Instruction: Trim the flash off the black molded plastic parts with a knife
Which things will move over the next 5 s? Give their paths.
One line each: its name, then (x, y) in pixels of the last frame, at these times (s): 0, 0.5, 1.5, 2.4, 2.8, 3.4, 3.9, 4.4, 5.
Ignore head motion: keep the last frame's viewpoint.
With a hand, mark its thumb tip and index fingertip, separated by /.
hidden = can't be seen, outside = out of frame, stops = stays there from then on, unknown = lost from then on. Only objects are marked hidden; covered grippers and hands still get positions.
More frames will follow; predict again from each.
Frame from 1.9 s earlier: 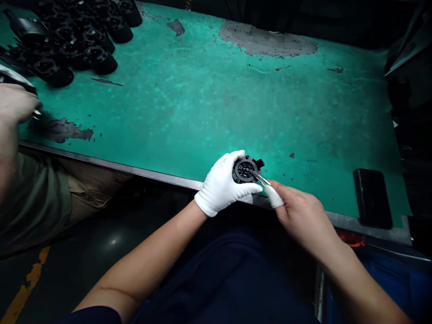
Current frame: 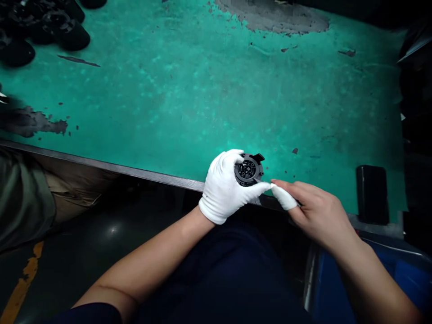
black round molded plastic part: (248, 169) (250, 169) (244, 163) (247, 171) (247, 171) (249, 172) (225, 174) (230, 175) (233, 178)
slim trimming knife: (270, 184) (270, 179) (264, 168) (260, 183) (262, 183) (265, 188) (272, 180) (250, 177) (252, 175)
left hand: (271, 189)/(245, 161) (273, 188)/(245, 161) (253, 186)/(253, 144) (269, 193)/(243, 152) (269, 192)/(243, 152) (267, 193)/(247, 149) (241, 195)/(225, 142) (249, 191)/(229, 151) (254, 188)/(227, 155)
right hand: (280, 192)/(272, 180) (281, 192)/(273, 180) (280, 174)/(267, 165) (275, 197)/(261, 184) (275, 197)/(262, 183) (282, 197)/(261, 186) (292, 194)/(273, 182) (266, 187)/(256, 174) (261, 187)/(256, 175)

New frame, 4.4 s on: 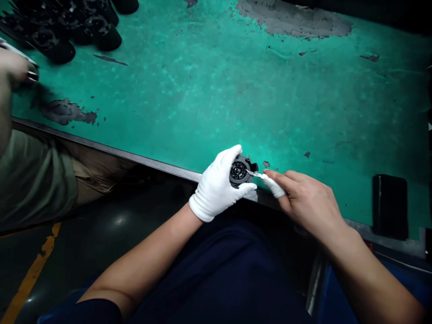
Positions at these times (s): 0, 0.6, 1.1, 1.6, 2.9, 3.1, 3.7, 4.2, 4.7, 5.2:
black round molded plastic part: (241, 171) (244, 173) (245, 174) (247, 173) (251, 170) (247, 170) (244, 171) (243, 174) (234, 166) (227, 160)
slim trimming knife: (260, 176) (262, 174) (260, 175) (269, 175) (265, 182) (263, 192) (245, 206) (352, 200) (290, 183) (270, 176)
left hand: (259, 187)/(242, 147) (264, 186)/(240, 151) (261, 184)/(240, 152) (260, 186)/(245, 151) (260, 192)/(263, 152) (262, 188)/(245, 148) (264, 189)/(235, 152) (258, 186)/(240, 151) (240, 189)/(240, 140) (226, 170)/(229, 129)
right hand: (276, 186)/(266, 173) (271, 186)/(266, 174) (270, 187)/(265, 174) (273, 189)/(267, 178) (279, 192)/(263, 188) (267, 200)/(256, 201) (241, 214)/(235, 220) (350, 211)/(324, 217) (293, 197)/(280, 186) (280, 190)/(269, 178)

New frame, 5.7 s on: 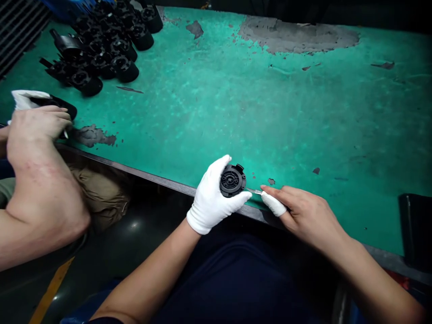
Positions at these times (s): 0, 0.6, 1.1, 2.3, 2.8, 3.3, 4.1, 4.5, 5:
black round molded plastic part: (232, 181) (233, 179) (232, 182) (256, 212) (258, 211) (258, 234) (249, 219) (245, 214) (245, 215)
slim trimming knife: (259, 192) (270, 175) (286, 167) (257, 220) (256, 214) (289, 236) (256, 221) (254, 218) (254, 219)
left hand: (251, 195)/(230, 159) (247, 192)/(231, 159) (248, 192)/(231, 159) (247, 207)/(254, 199) (248, 207)/(253, 200) (246, 269)/(243, 205) (251, 222)/(256, 208) (249, 220)/(258, 210) (250, 220)/(261, 214)
right hand: (272, 202)/(262, 190) (283, 186)/(272, 174) (291, 179)/(284, 168) (265, 227)/(253, 237) (264, 222)/(258, 236) (272, 233)/(266, 218) (262, 231)/(246, 227) (259, 226)/(246, 225) (260, 225)/(250, 235)

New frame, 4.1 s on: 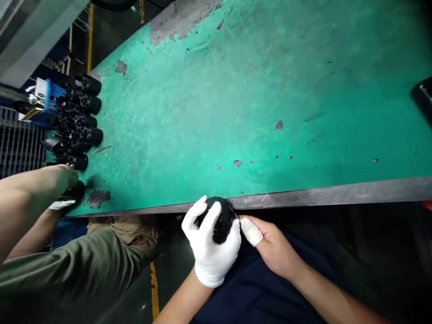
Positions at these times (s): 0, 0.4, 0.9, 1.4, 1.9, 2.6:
slim trimming knife: (236, 215) (236, 212) (236, 212) (237, 212) (235, 214) (231, 205)
left hand: (230, 219)/(218, 207) (230, 216)/(222, 208) (231, 216)/(226, 211) (232, 215)/(224, 210) (230, 220)/(229, 220) (232, 220)/(229, 226)
right hand: (242, 224)/(229, 225) (241, 218)/(231, 222) (242, 217)/(238, 230) (241, 216)/(235, 229) (242, 220)/(232, 224) (239, 215)/(232, 224)

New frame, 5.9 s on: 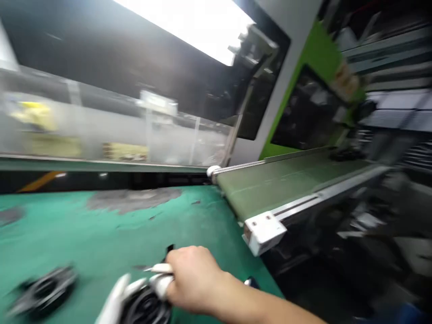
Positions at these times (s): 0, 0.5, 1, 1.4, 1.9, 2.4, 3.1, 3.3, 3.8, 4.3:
slim trimming knife: (154, 269) outside outside outside outside outside outside outside outside outside

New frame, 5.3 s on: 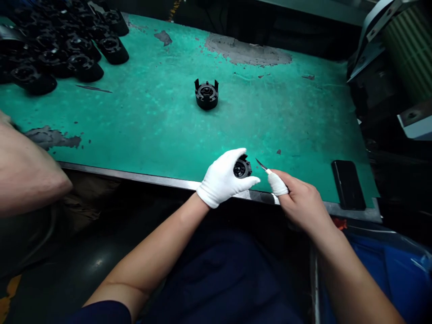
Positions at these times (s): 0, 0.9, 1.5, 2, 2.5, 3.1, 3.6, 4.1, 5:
slim trimming knife: (265, 168) (248, 169) (249, 168) (251, 177) (253, 173) (253, 173) (252, 176) (255, 166) (255, 182)
right hand: (272, 181)/(265, 172) (260, 176)/(252, 169) (264, 174)/(257, 169) (261, 190)/(254, 190) (265, 184)/(259, 185) (265, 185)/(267, 187) (265, 187)/(268, 189) (271, 170)/(261, 167) (270, 191)/(261, 194)

